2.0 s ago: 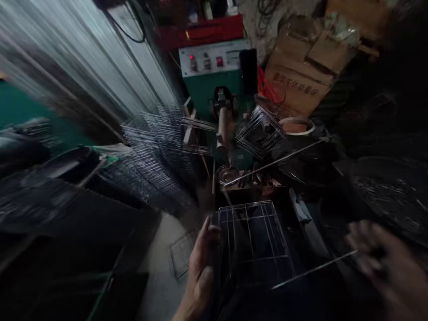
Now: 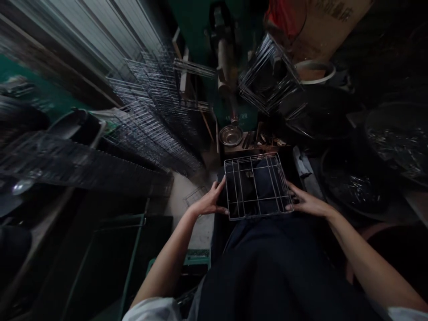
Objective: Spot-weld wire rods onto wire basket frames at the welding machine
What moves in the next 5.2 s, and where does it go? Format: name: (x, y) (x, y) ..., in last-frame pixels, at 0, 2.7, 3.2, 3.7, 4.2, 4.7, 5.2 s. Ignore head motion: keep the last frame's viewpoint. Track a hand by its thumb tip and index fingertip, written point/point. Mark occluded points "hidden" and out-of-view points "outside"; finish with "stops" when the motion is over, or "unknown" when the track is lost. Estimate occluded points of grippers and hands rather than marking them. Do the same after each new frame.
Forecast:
wire basket: (257, 186) hidden (255, 161) (252, 163) (244, 162) (224, 147) (217, 143)
bunch of short wire rods: hidden hidden (393, 154) (399, 140) (282, 162) (247, 144) (239, 140)
right hand: (286, 206)/(283, 179) (381, 151)/(380, 157) (382, 155)/(382, 159) (385, 145)/(388, 149) (282, 161)/(279, 166) (246, 148)/(237, 140) (238, 144)/(229, 138)

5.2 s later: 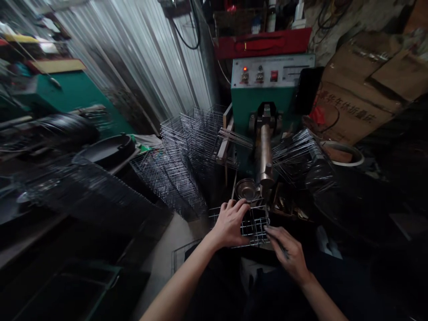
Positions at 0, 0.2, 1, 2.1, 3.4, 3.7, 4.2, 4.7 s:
wire basket: (245, 224) (247, 222) (252, 220) (253, 217) (254, 222) (254, 211) stops
bunch of short wire rods: (274, 236) (273, 235) (274, 229) (275, 228) (278, 218) (274, 211) stops
left hand: (247, 240)/(251, 209) (246, 240)/(251, 209) (249, 231)/(252, 202) (246, 227)/(251, 201) (251, 220)/(250, 195) (251, 215)/(249, 192) (252, 216)/(250, 203) (250, 215)/(250, 204)
right hand: (272, 238)/(264, 230) (271, 238)/(263, 229) (272, 229)/(266, 221) (271, 227)/(266, 217) (270, 214)/(269, 214) (268, 208)/(268, 210) stops

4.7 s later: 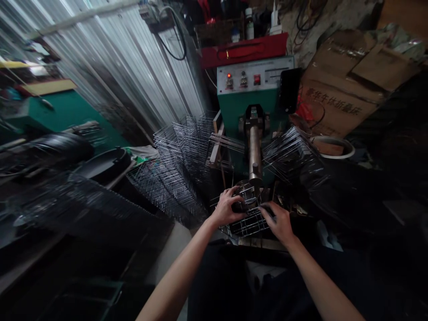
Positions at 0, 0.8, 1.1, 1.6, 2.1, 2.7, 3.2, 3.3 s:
wire basket: (247, 214) (247, 213) (248, 214) (247, 205) (241, 203) (264, 227) (279, 218) (280, 219)
bunch of short wire rods: (267, 212) (268, 212) (270, 214) (266, 204) (296, 214) (265, 242) (268, 227) (269, 228)
left hand: (246, 216)/(245, 205) (247, 214)/(245, 203) (247, 214)/(245, 202) (246, 203)/(245, 194) (226, 222)/(209, 192) (248, 245)/(239, 214) (266, 237)/(257, 213) (267, 236)/(258, 213)
right hand: (262, 209)/(260, 209) (262, 208)/(261, 208) (264, 209)/(261, 209) (261, 200)/(260, 202) (292, 220)/(296, 220) (270, 246)/(263, 242) (270, 234)/(260, 230) (274, 235)/(261, 230)

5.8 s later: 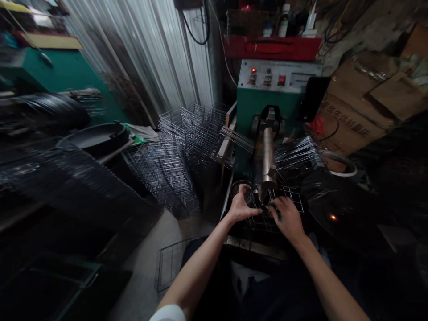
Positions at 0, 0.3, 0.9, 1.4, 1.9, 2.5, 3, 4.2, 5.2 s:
wire basket: (273, 208) (272, 205) (264, 207) (265, 208) (260, 234) (281, 230) (282, 221) (275, 209) (269, 208)
bunch of short wire rods: (274, 210) (273, 207) (294, 212) (321, 224) (267, 253) (268, 236) (268, 224) (271, 209) (293, 222)
right hand: (269, 205)/(270, 208) (268, 201)/(269, 205) (289, 210)/(287, 208) (318, 230)/(321, 232) (271, 257)/(264, 256) (272, 242)/(259, 233) (271, 229)/(261, 225) (267, 205)/(269, 207) (293, 223)/(293, 219)

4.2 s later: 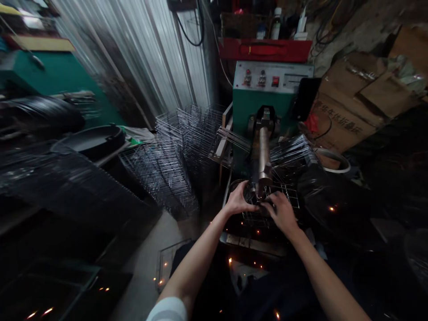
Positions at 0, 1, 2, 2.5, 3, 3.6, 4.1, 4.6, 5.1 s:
wire basket: (271, 205) (266, 205) (256, 215) (272, 223) (277, 222) (278, 217) (277, 215) (274, 206) (273, 203)
bunch of short wire rods: (267, 205) (288, 216) (248, 238) (256, 226) (262, 227) (264, 220) (264, 218) hidden hidden
left hand: (257, 208)/(250, 181) (245, 224)/(237, 199) (234, 230)/(229, 199) (252, 236)/(246, 200) (258, 235)/(253, 200) (260, 227)/(255, 193) (262, 225)/(254, 193) (260, 212)/(252, 185) (259, 209)/(251, 183)
right hand: (264, 201)/(265, 203) (289, 217)/(288, 214) (253, 240)/(246, 240) (259, 233)/(252, 225) (267, 234)/(256, 226) (269, 225)/(257, 221) (267, 223)/(259, 219) (265, 207)/(262, 200) (264, 203)/(266, 196)

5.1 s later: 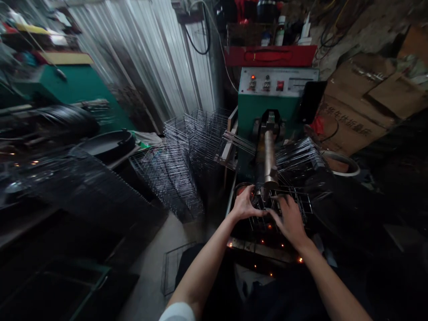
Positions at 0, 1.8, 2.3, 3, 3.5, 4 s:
wire basket: (280, 207) (273, 204) (276, 206) (263, 226) stops
bunch of short wire rods: hidden hidden hidden (392, 290) (288, 241) (270, 233)
left hand: (265, 213)/(257, 187) (259, 210)/(254, 185) (262, 214)/(255, 189) (246, 242)/(241, 211) (246, 249)/(239, 213) (247, 247)/(239, 212)
right hand: (270, 207)/(272, 200) (376, 289)/(376, 289) (376, 306)/(373, 307) (386, 292)/(383, 296) (290, 239)/(286, 244) (275, 240)/(265, 232)

